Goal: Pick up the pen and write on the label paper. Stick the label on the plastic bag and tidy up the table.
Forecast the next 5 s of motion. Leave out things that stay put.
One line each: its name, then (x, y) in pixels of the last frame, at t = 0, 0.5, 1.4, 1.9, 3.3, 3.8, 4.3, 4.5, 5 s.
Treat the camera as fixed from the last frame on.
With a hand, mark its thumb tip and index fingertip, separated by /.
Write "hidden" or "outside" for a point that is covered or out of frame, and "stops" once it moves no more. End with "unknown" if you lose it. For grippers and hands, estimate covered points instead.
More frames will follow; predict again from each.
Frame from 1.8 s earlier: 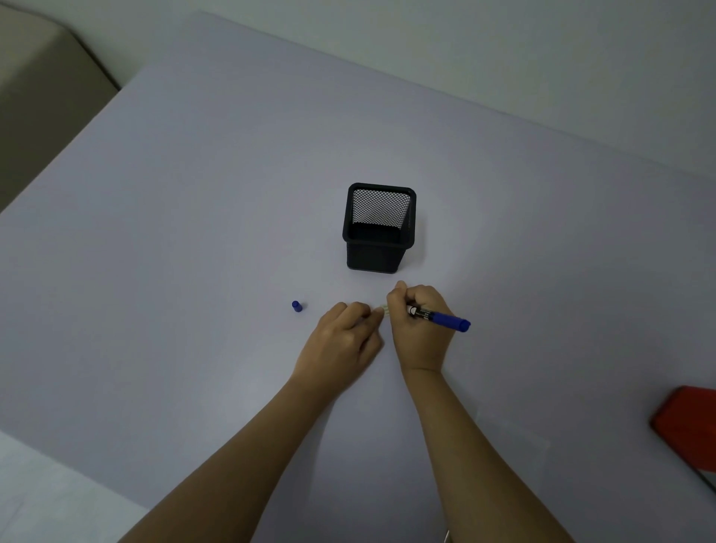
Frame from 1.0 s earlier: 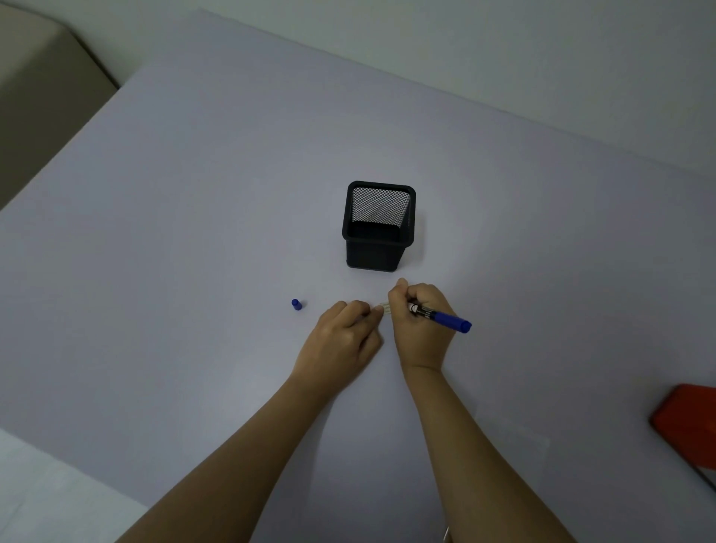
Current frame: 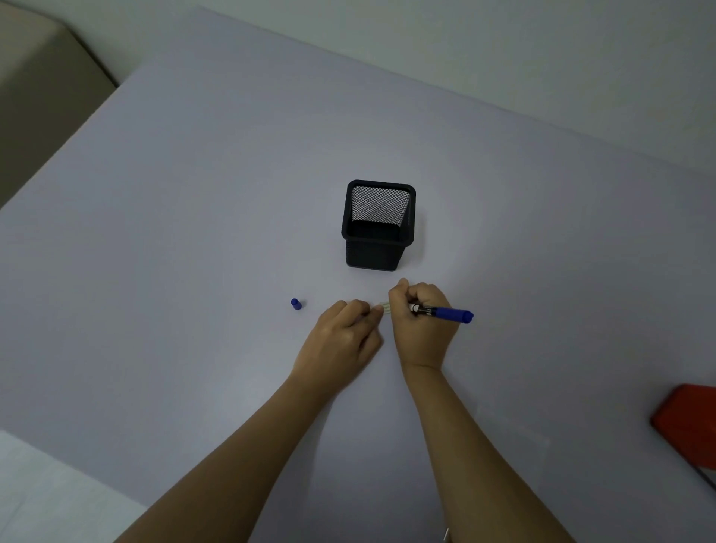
blue marker pen: (433, 311) (488, 307) (580, 393) (605, 432) (485, 207) (387, 221) stops
small blue pen cap: (296, 303) (296, 303) (366, 345) (448, 393) (406, 210) hidden hidden hidden hidden
left hand: (373, 321)/(376, 307) (371, 321)/(376, 309) (299, 312)/(300, 301) (433, 386)/(459, 391) (323, 216)/(330, 256) (355, 232)/(335, 203) (349, 312)/(359, 287) (359, 347)/(372, 314) (352, 352)/(370, 318)
right hand: (405, 281)/(401, 306) (451, 272)/(442, 293) (533, 351)/(538, 391) (545, 374)/(567, 436) (536, 180)/(531, 204) (379, 202)/(395, 206) (458, 281)/(451, 266) (424, 334)/(412, 292) (394, 315)/(398, 296)

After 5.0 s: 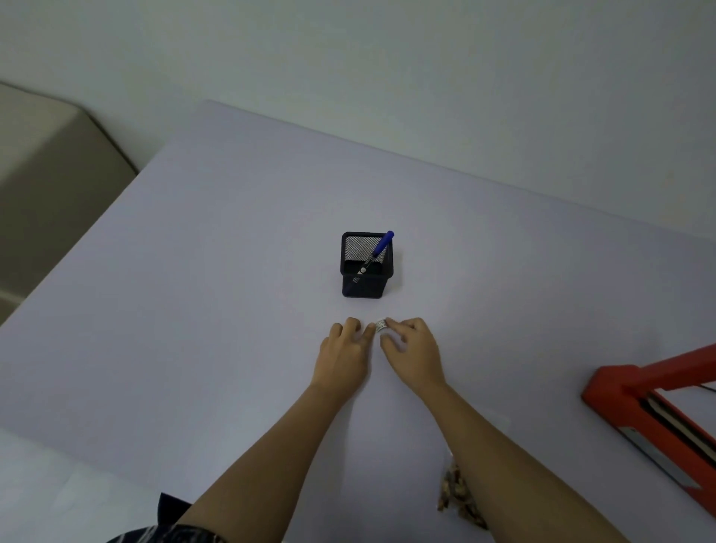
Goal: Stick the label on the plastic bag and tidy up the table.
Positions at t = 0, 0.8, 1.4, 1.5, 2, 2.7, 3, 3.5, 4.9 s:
small written label sticker: (380, 325) (382, 328) (441, 394) (454, 402) (459, 431) (453, 431) (449, 429) (453, 431) (473, 421)
left hand: (354, 367)/(366, 337) (346, 335)/(350, 308) (427, 406)/(425, 371) (430, 417)/(432, 378) (424, 444)/(436, 420) (433, 437)/(438, 418) (423, 430)/(436, 414) (422, 433)/(451, 440) (448, 433)/(453, 412)
right hand: (385, 333)/(387, 318) (391, 329)/(389, 324) (461, 394)/(460, 386) (468, 400)/(467, 392) (476, 429)/(472, 417) (470, 433)/(467, 422) (467, 428)/(465, 420) (472, 427)/(470, 418) (490, 422)/(489, 416)

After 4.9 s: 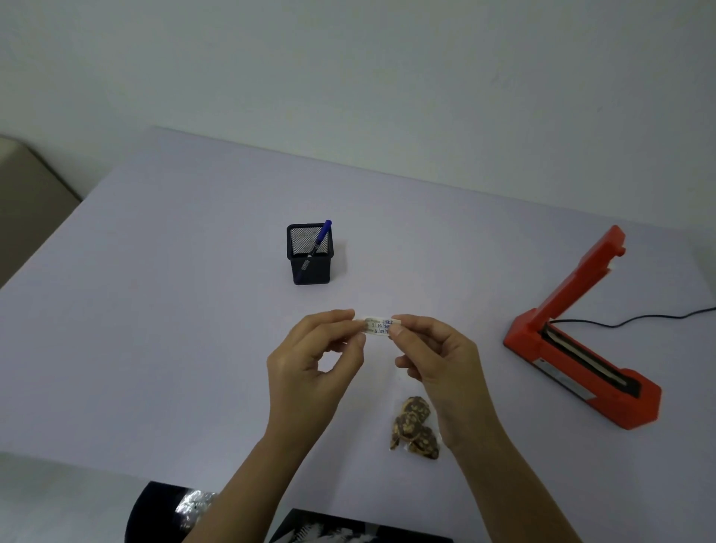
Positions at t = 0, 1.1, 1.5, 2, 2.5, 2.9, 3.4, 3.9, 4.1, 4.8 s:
small written label sticker: (379, 326) (312, 332) (277, 320) (329, 352) (423, 380) stops
left hand: (360, 335)/(364, 321) (291, 325)/(291, 324) (250, 323)/(259, 323) (306, 347)/(315, 351) (405, 370)/(409, 374) (403, 369)/(407, 372) (404, 370)/(406, 372) (410, 372)/(408, 370) (410, 376)/(411, 372) (396, 382)/(420, 370)
right hand: (393, 326)/(389, 319) (326, 335)/(321, 327) (321, 322)/(320, 321) (379, 324)/(381, 317) (443, 385)/(456, 382) (436, 382)/(444, 375) (430, 376)/(436, 375) (433, 382)/(441, 376) (435, 383)/(442, 377) (429, 377)/(444, 378)

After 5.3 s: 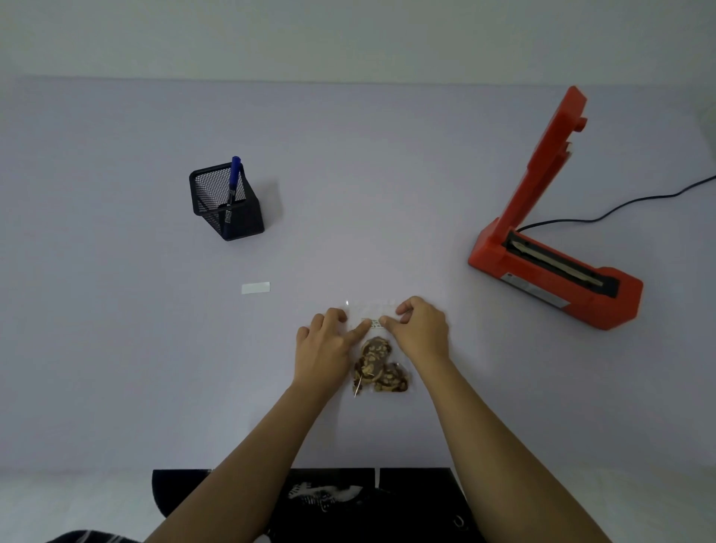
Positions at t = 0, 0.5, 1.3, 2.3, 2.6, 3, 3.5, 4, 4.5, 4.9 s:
small written label sticker: (376, 324) (376, 324) (376, 324) (351, 117) (349, 102) (347, 96) stops
clear plastic bag of brown dried slices: (379, 354) (379, 354) (379, 354) (351, 144) (349, 124) (347, 116) stops
black mesh pen holder: (226, 202) (226, 202) (226, 202) (226, 202) (226, 202) (226, 202) (226, 202) (226, 187) (300, 82) (298, 73)
left hand: (346, 341)/(360, 329) (345, 338)/(360, 316) (345, 349)/(331, 329) (331, 140)/(323, 134) (330, 116)/(321, 113) (328, 109)/(317, 102) (276, 111)/(200, 81) (252, 166)/(186, 146) (317, 70)/(273, 49) (326, 44)/(259, 24)
right hand: (382, 316)/(398, 314) (373, 317)/(394, 316) (402, 353)/(412, 346) (365, 155)/(376, 138) (362, 129)/(372, 119) (359, 122)/(372, 113) (354, 161)/(374, 147) (354, 162)/(373, 146) (355, 160)/(375, 143) (354, 159)/(374, 139)

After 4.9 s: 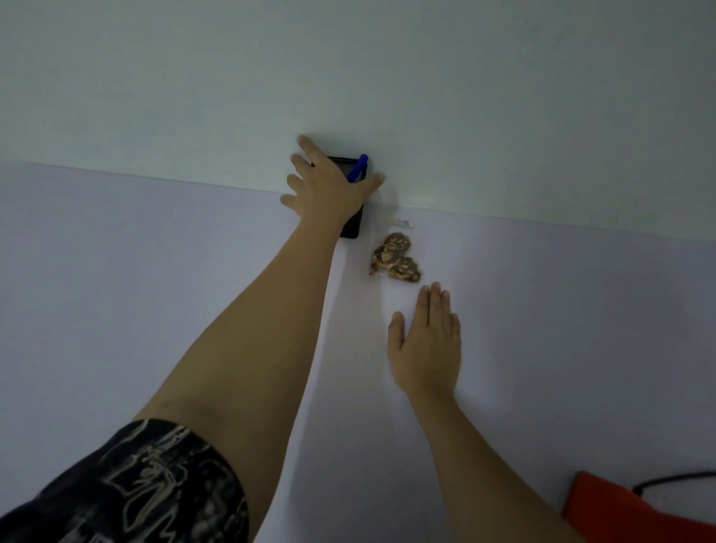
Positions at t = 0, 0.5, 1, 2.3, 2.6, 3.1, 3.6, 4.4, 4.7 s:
white label backing strip: (228, 526) (228, 526) hidden outside outside outside hidden hidden hidden
left hand: (382, 172)/(300, 141) (262, 386)/(250, 355) (227, 510)/(226, 494) outside outside outside outside outside unknown
right hand: (400, 315)/(430, 286) (401, 317)/(431, 289) (402, 317)/(431, 289) outside outside outside outside outside unknown

